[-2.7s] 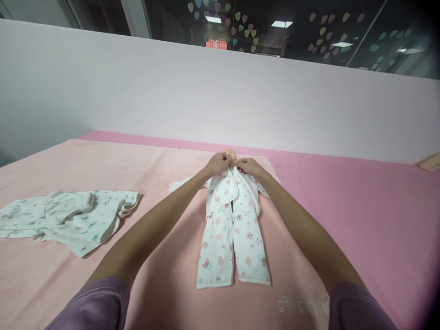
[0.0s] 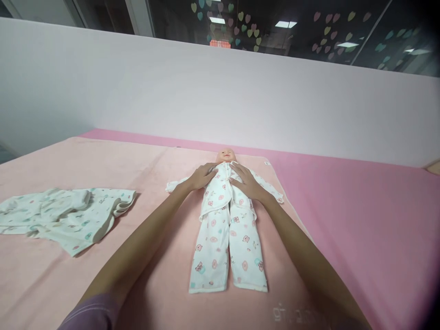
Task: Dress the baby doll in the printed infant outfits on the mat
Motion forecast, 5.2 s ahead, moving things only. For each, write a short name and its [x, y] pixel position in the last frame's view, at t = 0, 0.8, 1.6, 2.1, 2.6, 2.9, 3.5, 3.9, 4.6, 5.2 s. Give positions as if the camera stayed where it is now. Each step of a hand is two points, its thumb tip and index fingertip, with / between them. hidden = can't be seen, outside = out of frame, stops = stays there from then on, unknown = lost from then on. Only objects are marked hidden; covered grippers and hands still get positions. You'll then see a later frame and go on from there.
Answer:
left hand: [218, 170]/[221, 164] [176, 181]/[172, 184] [174, 179]/[169, 181] [179, 176]/[179, 166] [201, 227]/[200, 212] [205, 216]/[198, 224] [225, 267]/[203, 266] unknown
right hand: [229, 180]/[227, 165] [273, 186]/[276, 190] [286, 180]/[286, 184] [276, 183]/[276, 174] [256, 221]/[256, 216] [254, 220]/[258, 225] [243, 265]/[244, 252] [250, 253]/[245, 248] [251, 271]/[255, 272] outside/[248, 281]

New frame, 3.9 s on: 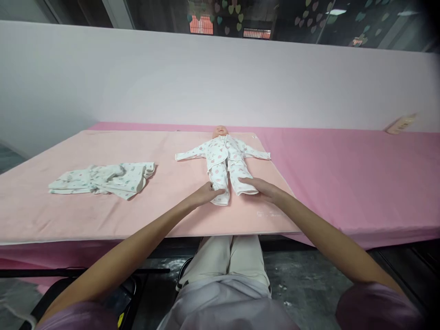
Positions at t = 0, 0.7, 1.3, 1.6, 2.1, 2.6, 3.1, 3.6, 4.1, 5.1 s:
right hand: [238, 179]/[236, 182] [240, 190]/[244, 197] [240, 214]/[237, 190] [237, 218]/[235, 194] [232, 166]/[233, 160] [228, 154]/[232, 156] [226, 145]/[228, 150] [225, 146]/[230, 147] [226, 146]/[227, 146] [224, 147]/[226, 144]

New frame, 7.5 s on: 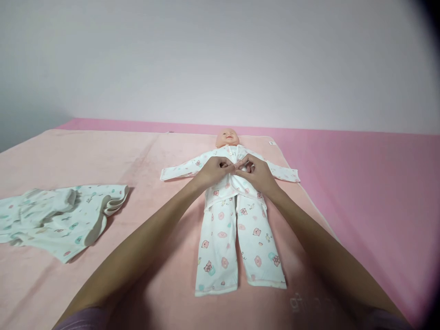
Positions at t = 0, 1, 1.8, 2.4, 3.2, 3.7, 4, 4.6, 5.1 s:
left hand: [238, 168]/[233, 174] [237, 169]/[232, 172] [235, 170]/[228, 174] [233, 167]/[227, 167] [230, 158]/[226, 159] [232, 156]/[224, 160] [234, 157]/[228, 159] stops
right hand: [232, 170]/[239, 169] [236, 171]/[238, 168] [234, 170]/[238, 167] [232, 196]/[235, 184] [245, 163]/[237, 163] [242, 153]/[240, 153] [239, 152]/[237, 150] [235, 156]/[239, 154] [236, 157]/[235, 152]

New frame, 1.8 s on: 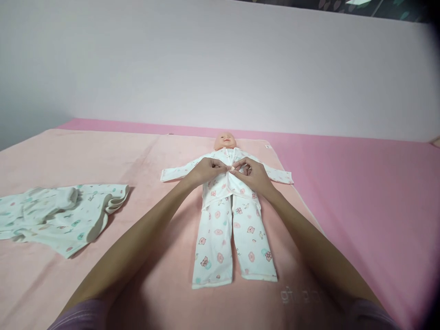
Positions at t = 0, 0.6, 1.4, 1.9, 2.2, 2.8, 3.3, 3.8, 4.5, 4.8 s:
left hand: [232, 171]/[225, 175] [230, 168]/[225, 169] [228, 160]/[224, 160] [230, 158]/[221, 162] [231, 159]/[225, 161] [229, 162]/[227, 164] [230, 161]/[226, 164] [229, 160]/[223, 163] [228, 160]/[224, 164] [232, 159]/[222, 163]
right hand: [231, 171]/[234, 168] [228, 196]/[232, 185] [241, 165]/[234, 164] [239, 155]/[236, 156] [236, 155]/[234, 152] [232, 159]/[236, 156] stops

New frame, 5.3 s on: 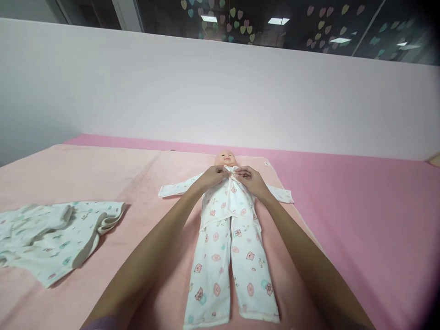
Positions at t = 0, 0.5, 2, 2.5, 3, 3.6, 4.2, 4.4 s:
left hand: [232, 175]/[226, 179] [230, 175]/[225, 173] [227, 167]/[229, 166] [226, 165]/[227, 166] [226, 165]/[227, 167] [227, 166]/[229, 167] [227, 168]/[226, 170] [226, 168]/[225, 170]
right hand: [234, 176]/[235, 173] [238, 174]/[239, 170] [229, 168]/[232, 167] [229, 165]/[230, 164] [229, 166]/[230, 165] [229, 166]/[231, 166] [226, 168]/[228, 166] [226, 169]/[228, 166]

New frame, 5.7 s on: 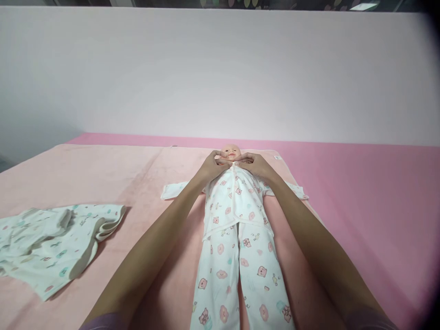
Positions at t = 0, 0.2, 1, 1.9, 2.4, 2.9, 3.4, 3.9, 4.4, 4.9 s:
left hand: [232, 167]/[226, 158] [233, 167]/[224, 159] [234, 163]/[221, 162] [233, 167]/[220, 163] [234, 171]/[221, 164] [232, 164]/[233, 166] stops

